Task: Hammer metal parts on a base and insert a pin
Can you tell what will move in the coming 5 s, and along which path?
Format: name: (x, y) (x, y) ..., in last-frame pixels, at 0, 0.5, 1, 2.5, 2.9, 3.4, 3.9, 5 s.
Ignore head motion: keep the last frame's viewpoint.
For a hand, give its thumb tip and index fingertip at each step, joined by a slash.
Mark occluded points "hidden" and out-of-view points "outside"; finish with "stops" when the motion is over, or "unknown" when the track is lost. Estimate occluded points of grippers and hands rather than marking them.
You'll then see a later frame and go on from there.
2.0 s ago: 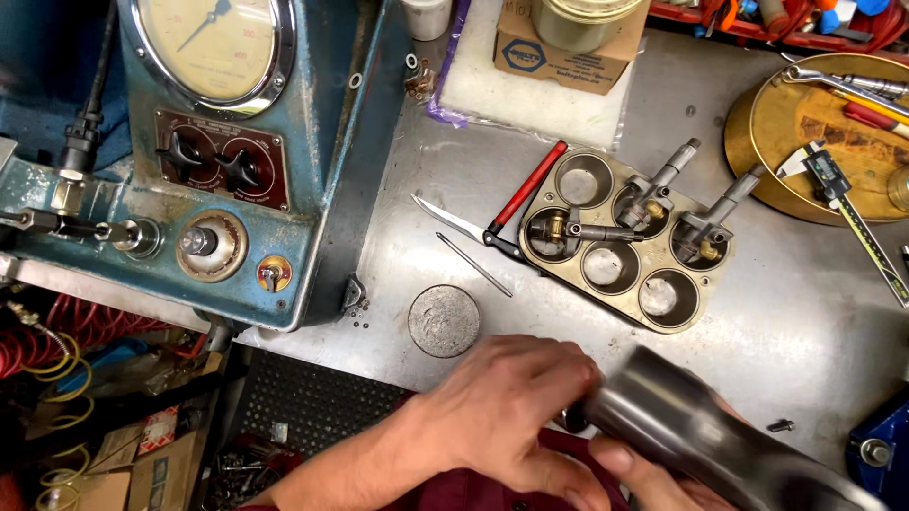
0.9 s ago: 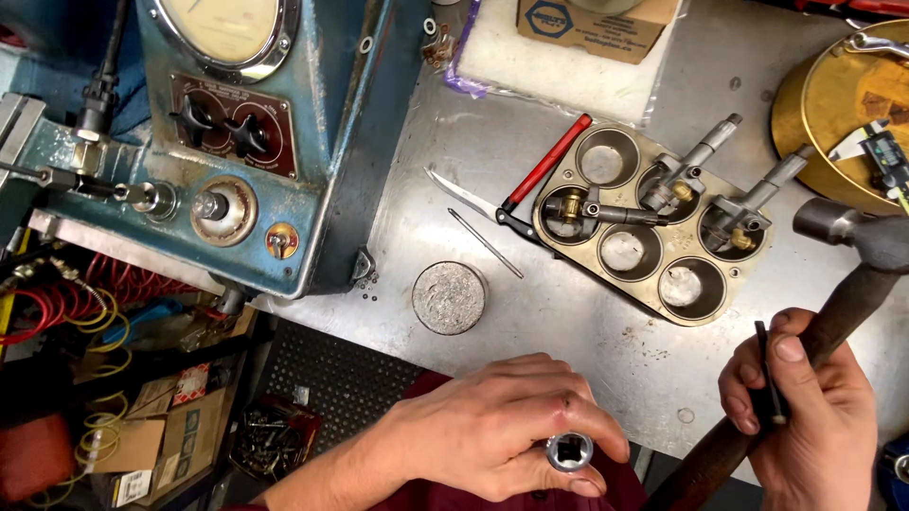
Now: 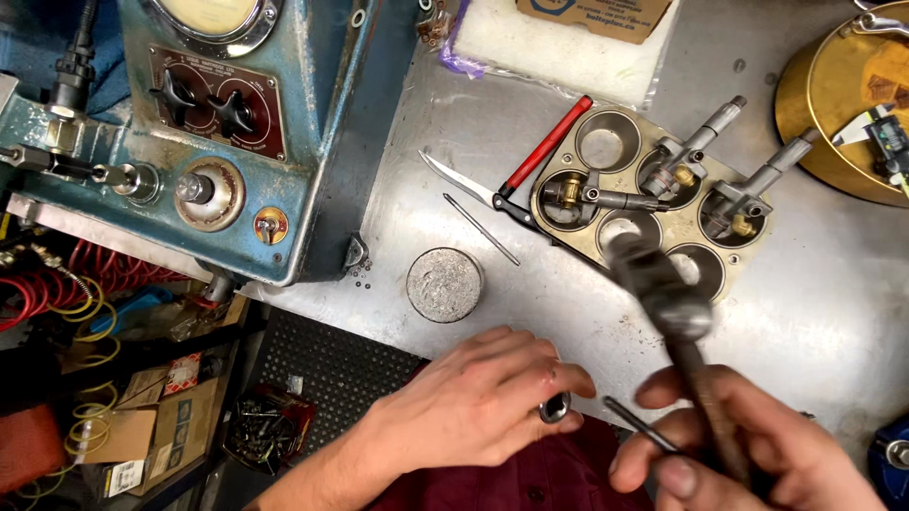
ball-peen hammer: (703, 397) (599, 361) (585, 371) (700, 425) (834, 436) (735, 362) (581, 387) (648, 301)
chrome deep socket: (554, 407) (545, 399) (532, 401) (569, 411) (538, 375) (489, 294) hidden (439, 253)
short dark pin punch: (642, 426) (573, 413) (543, 415) hidden (582, 411) (500, 333) hidden hidden
left hand: (582, 428)/(580, 396) (548, 394)/(541, 381) (539, 375)/(527, 380) (590, 448)/(594, 398) (578, 400)/(559, 375) (533, 328)/(509, 293) (499, 365)/(522, 310) (489, 247)/(453, 249)
right hand: (661, 462)/(644, 400) (576, 443)/(560, 394) (552, 432)/(541, 397) (631, 439)/(609, 400) (794, 433)/(723, 361) (720, 374)/(680, 346) (517, 358)/(528, 340) (649, 321)/(627, 302)

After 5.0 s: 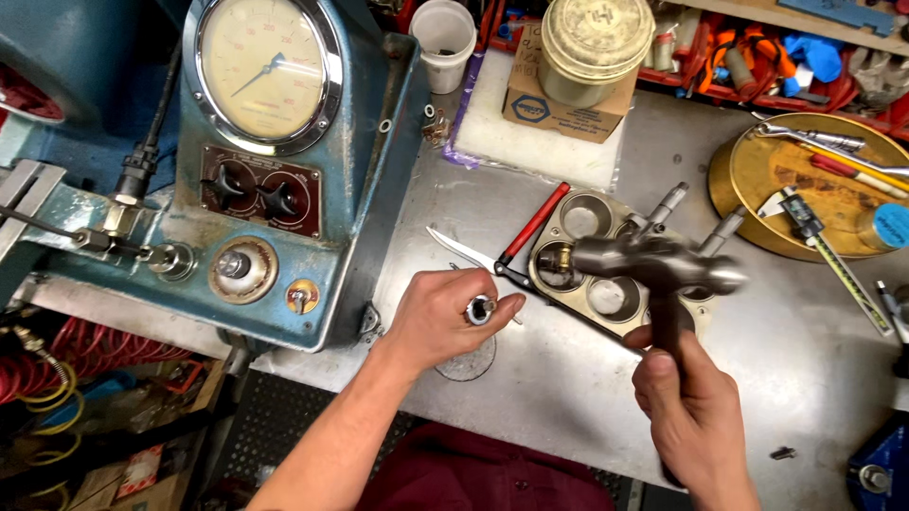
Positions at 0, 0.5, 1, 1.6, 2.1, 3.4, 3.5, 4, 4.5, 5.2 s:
ball-peen hammer: (668, 334) (636, 358) (659, 326) (559, 337) (581, 347) (597, 350) stops
chrome deep socket: (480, 308) (490, 303) (501, 286) (443, 284) hidden (410, 261) stops
dark cylindrical injector nozzle nut: hidden hidden (408, 228) (408, 228) (408, 228) (508, 279) (506, 284) (523, 329) (546, 370) (563, 399)
left hand: (522, 302)/(491, 305) (518, 287)/(498, 298) (541, 277)/(517, 282) (442, 299)/(449, 278) (414, 314)/(442, 278) (495, 289)/(492, 246) (493, 284)/(500, 258) (515, 339)/(519, 309) (533, 386)/(539, 366) (546, 419)/(551, 365)
right hand: (662, 355)/(638, 343) (650, 379)/(634, 360) (649, 356)/(625, 365) (566, 354)/(564, 337) (558, 342)/(560, 319) (526, 286)/(502, 269) (524, 293)/(499, 276) (547, 333)/(512, 315) (578, 378)/(535, 352) (597, 412)/(563, 372)

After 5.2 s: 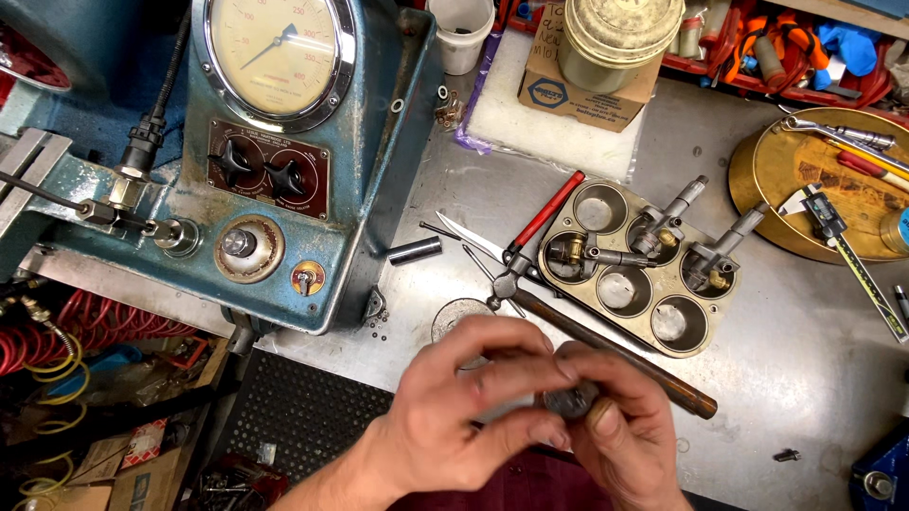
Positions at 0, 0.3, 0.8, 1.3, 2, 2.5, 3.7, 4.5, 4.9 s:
dark cylindrical injector nozzle nut: (571, 400) (570, 333) (586, 342) (601, 349) (569, 347) (567, 352) (547, 376) (560, 376) (558, 374)
left hand: (553, 421)/(560, 366) (543, 341)/(553, 314) (563, 345)/(575, 320) (577, 362)/(583, 336) (568, 356)/(571, 334) (564, 357)/(568, 331) (543, 334)/(577, 349) (514, 392)/(525, 397) (510, 386)/(523, 393)
right hand: (604, 414)/(569, 372) (570, 359)/(588, 316) (573, 367)/(602, 333) (622, 347)/(602, 334) (575, 334)/(562, 334) (581, 335)/(576, 338) (546, 390)/(552, 364) (540, 373)/(551, 354) (545, 378)/(557, 357)

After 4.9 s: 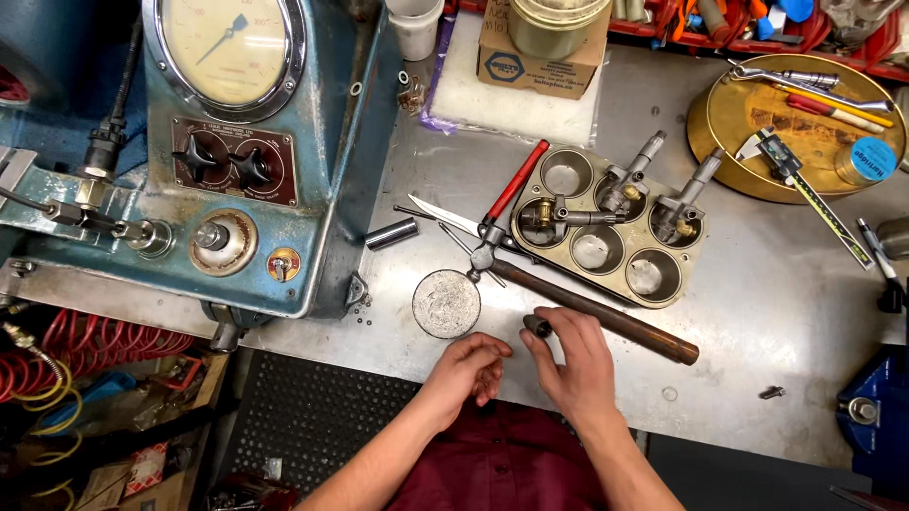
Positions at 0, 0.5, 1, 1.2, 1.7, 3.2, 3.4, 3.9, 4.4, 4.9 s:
ball-peen hammer: (587, 308) (587, 308) (587, 308) (587, 308) (587, 308) (587, 308) (587, 308) (578, 312) (571, 294) (518, 344)
dark cylindrical injector nozzle nut: (537, 326) (531, 317) (562, 334) (538, 314) (560, 321) (532, 329) (515, 348) (445, 309) stops
left hand: (497, 351)/(509, 356) (497, 361)/(511, 359) (498, 359)/(512, 358) (498, 365)/(512, 359) (510, 356)/(524, 358) (540, 342)/(528, 338) (511, 339)/(507, 350) (451, 323)/(447, 299) (445, 320)/(437, 295) (446, 319)/(435, 292)
right hand: (527, 335)/(537, 314) (523, 325)/(531, 306) (538, 329)/(553, 307) (525, 325)/(532, 306) (579, 310)/(555, 310) (546, 361)/(534, 305) (504, 377)/(503, 315) (513, 314)/(512, 275) (569, 314)/(560, 299) (523, 368)/(510, 331)

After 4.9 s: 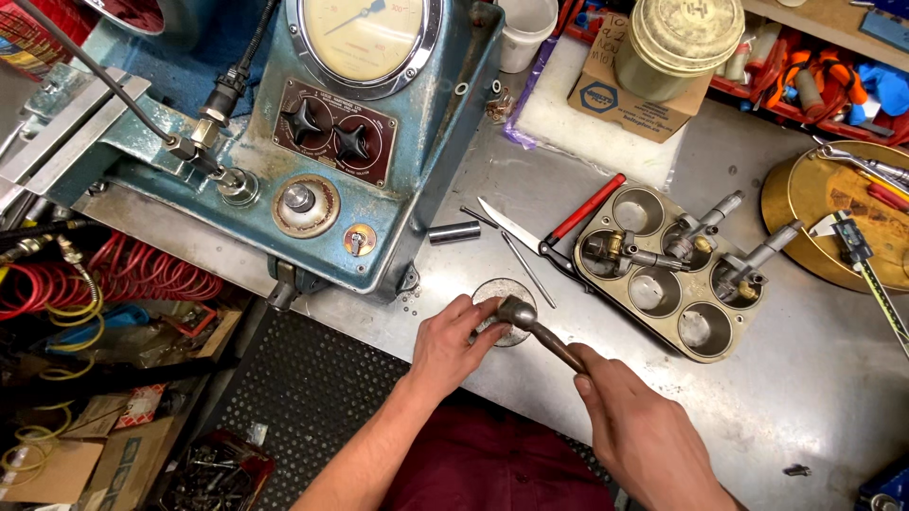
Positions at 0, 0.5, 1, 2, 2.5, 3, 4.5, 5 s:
ball-peen hammer: (582, 366) (577, 364) (573, 364) (609, 360) (644, 379) (640, 373) stops
dark cylindrical injector nozzle nut: (501, 315) (502, 314) (505, 313) (497, 307) (486, 283) (526, 287) (507, 305) (507, 305)
small steel needle pin: hidden hidden hidden hidden hidden hidden (478, 379) (506, 353)
left hand: (504, 326)/(500, 298) (507, 327)/(501, 300) (507, 328)/(501, 301) (501, 318)/(502, 298) (483, 279)/(490, 271) (522, 277)/(523, 275) (472, 387)/(469, 371) (491, 361)/(485, 357)
right hand: (586, 391)/(576, 352) (583, 388)/(574, 351) (578, 384)/(573, 345) (599, 362)/(598, 334) (591, 352)/(598, 326) (526, 307)/(537, 274) (538, 357)/(534, 344) (510, 369)/(512, 358)

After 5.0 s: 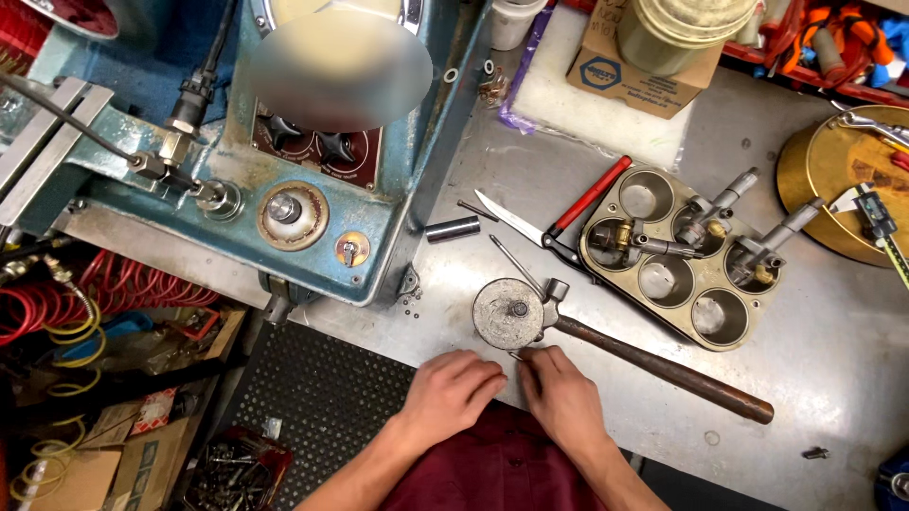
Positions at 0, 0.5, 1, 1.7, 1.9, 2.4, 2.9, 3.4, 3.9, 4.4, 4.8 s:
ball-peen hammer: (655, 363) (655, 363) (657, 363) (665, 360) (678, 375) (693, 403) (655, 387) (654, 361) (669, 380) (676, 386) (676, 386)
short dark pin punch: (477, 210) (492, 215) (510, 205) (519, 307) (517, 312) (520, 310) (524, 308) (527, 306) (521, 294) stops
dark cylindrical injector nozzle nut: (516, 308) (516, 308) (516, 308) (507, 310) (506, 312) (505, 314) (509, 310) (517, 305) (511, 294) (508, 290) (480, 271)
small steel needle pin: (516, 356) (533, 347) (533, 347) (533, 347) (533, 347) (533, 347) (533, 347) (533, 347) (533, 347) hidden hidden
left hand: (501, 370)/(495, 365) (468, 202)/(478, 196) (501, 223)/(505, 214) (527, 316)/(527, 303) (526, 319)/(526, 305) (525, 319)/(526, 304) (526, 317)/(524, 304) (531, 321)/(535, 290) (527, 315)/(529, 270) (513, 299)/(521, 279) (475, 277)/(468, 252)
right hand: (520, 372)/(523, 360) (570, 371)/(569, 360) (624, 360)/(634, 331) (685, 390)/(670, 375) (698, 407)/(684, 377) (708, 440)/(688, 389) (696, 430)/(685, 377) (657, 380)/(656, 346) (624, 363)/(630, 333) (502, 320)/(514, 298) (533, 310)/(531, 297)

